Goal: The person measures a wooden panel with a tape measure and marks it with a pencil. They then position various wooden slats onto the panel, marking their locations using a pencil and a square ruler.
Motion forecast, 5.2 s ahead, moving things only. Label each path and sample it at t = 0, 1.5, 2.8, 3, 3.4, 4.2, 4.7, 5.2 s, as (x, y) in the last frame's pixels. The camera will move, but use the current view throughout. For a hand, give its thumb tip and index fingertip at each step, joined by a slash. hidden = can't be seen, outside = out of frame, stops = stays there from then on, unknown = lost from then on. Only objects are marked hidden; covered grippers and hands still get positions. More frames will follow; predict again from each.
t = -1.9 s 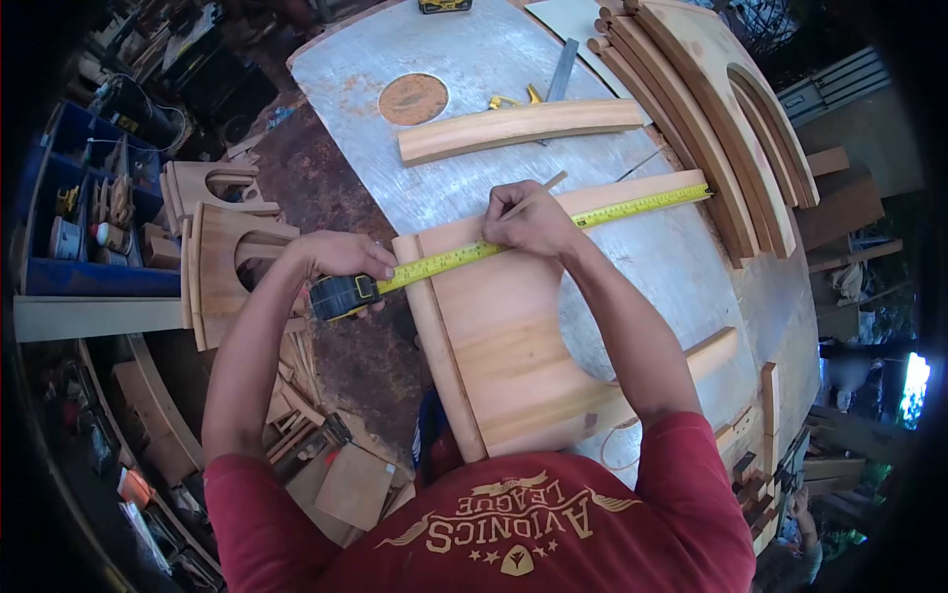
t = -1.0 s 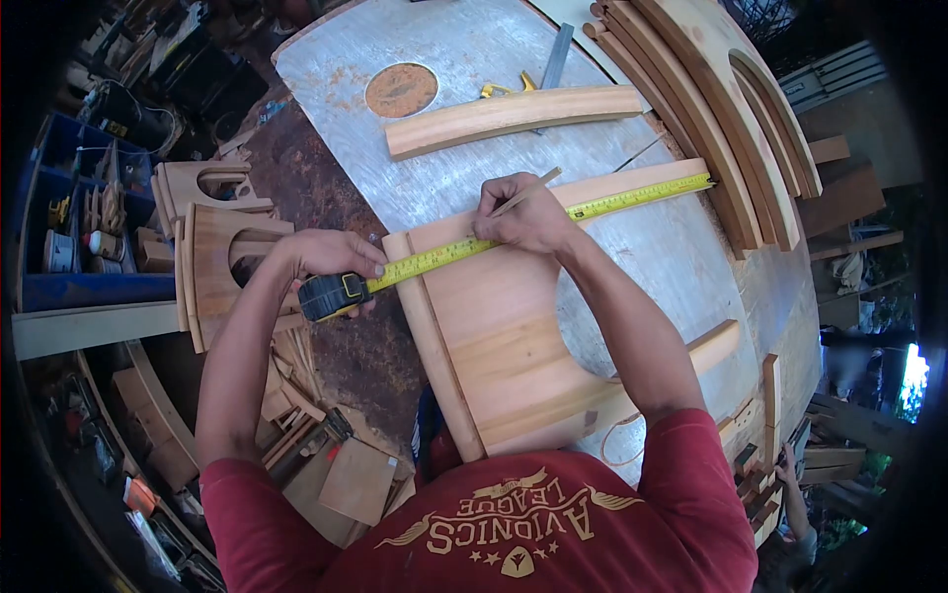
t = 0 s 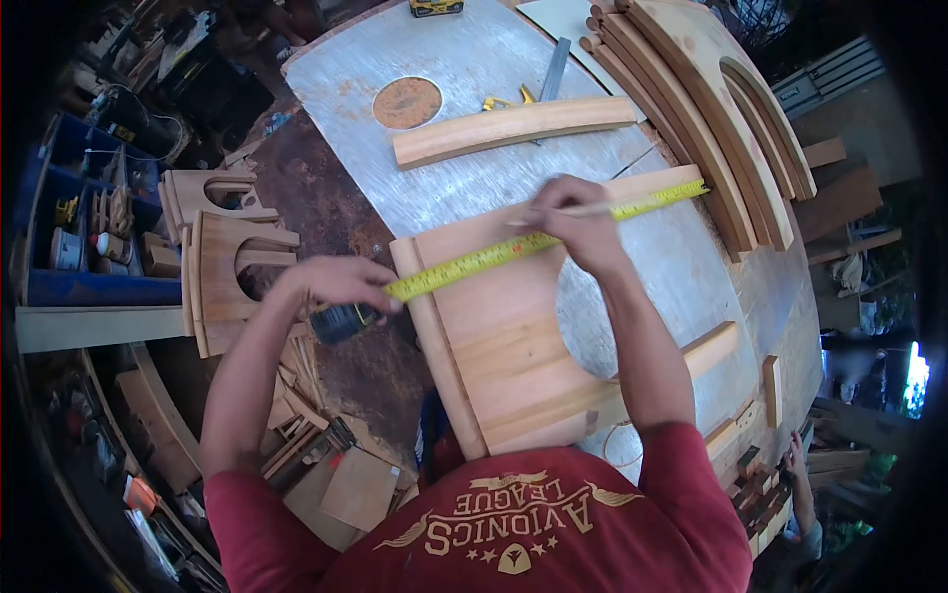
black and yellow tape measure: (341, 320) (335, 100) (347, 104) stops
pencil: (570, 212) (561, 515) (587, 440) (570, 457) (575, 490) (564, 502) (574, 511) (564, 494)
curved wooden slat: (514, 125) (514, 125) (542, 332) (529, 330) (528, 345) (521, 349) stops
curved wooden slat: (718, 442) (671, 425) (670, 444) stops
left hand: (394, 313)/(401, 298) (409, 104)/(381, 69) (482, 243)/(532, 225) (484, 232)/(513, 194) (487, 203)/(483, 208) (484, 216)/(472, 215) (489, 203)/(459, 200) (494, 212)/(462, 209)
right hand: (537, 225)/(549, 226) (602, 485)/(622, 491) (544, 449)/(584, 441) (540, 450)/(569, 451) (546, 464)/(564, 461) (555, 469)/(554, 464) (559, 481)/(536, 488) (546, 470)/(533, 477)

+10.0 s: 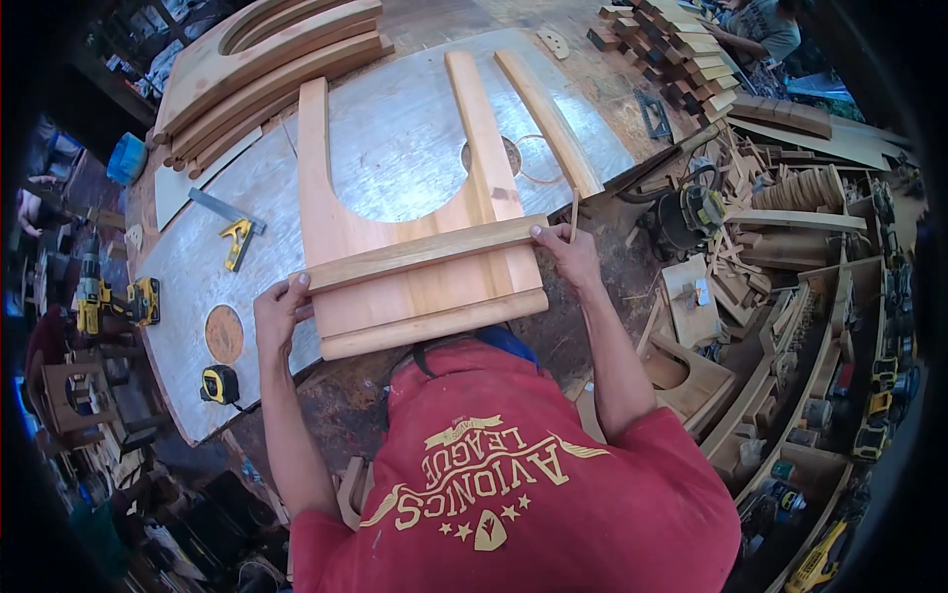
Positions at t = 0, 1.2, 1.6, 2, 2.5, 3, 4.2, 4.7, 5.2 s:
pencil: (573, 218) (576, 215) (575, 220) (573, 221) (624, 221) (418, 352) (582, 261) (391, 189) (417, 208)
left hand: (302, 274)/(304, 280) (304, 275)/(306, 282) (304, 276)/(305, 282) (305, 275)/(306, 282) (349, 260)/(309, 218) (403, 257)/(395, 209) (404, 245)/(402, 209) (419, 276)/(400, 254) (425, 283)/(408, 269)
right hand: (535, 231)/(541, 242) (537, 233)/(541, 243) (537, 231)/(542, 244) (536, 230)/(542, 244) (589, 229)/(578, 234) (400, 351)/(382, 332) (570, 261)/(565, 248) (393, 193)/(375, 193) (415, 212)/(403, 220)

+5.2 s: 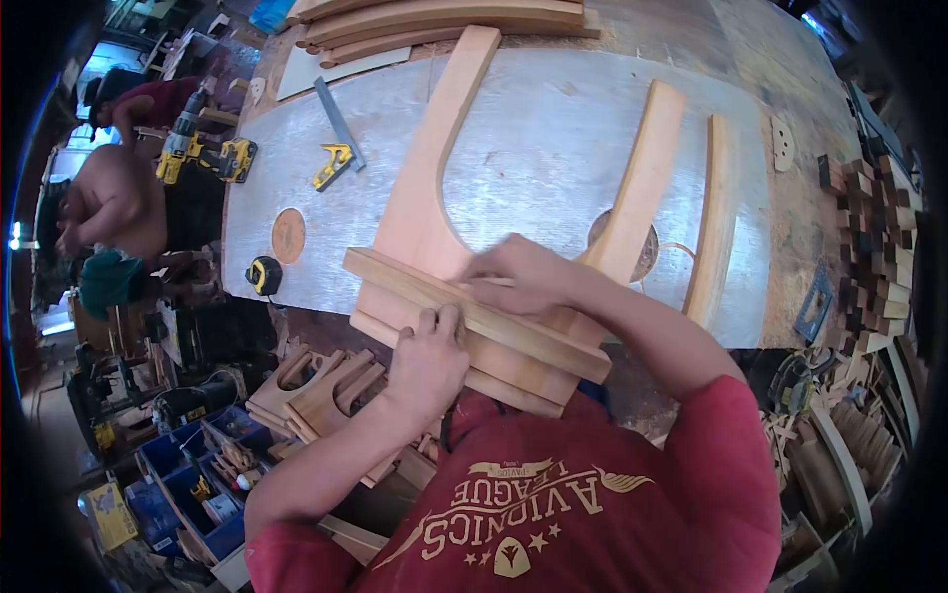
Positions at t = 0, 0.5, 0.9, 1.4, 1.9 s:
pencil: (489, 282) (656, 376) hidden hidden hidden
curved wooden slat: (474, 313) (485, 316) (485, 302) (489, 284) (491, 284)
left hand: (451, 355)/(446, 329) (428, 336)/(428, 289) (372, 269)/(364, 234) (383, 242)/(374, 233) (383, 242)/(376, 233)
right hand: (479, 292)/(470, 281) (642, 386)/(642, 359) (593, 368)/(607, 347) (609, 334)/(609, 342) (608, 333)/(610, 350)

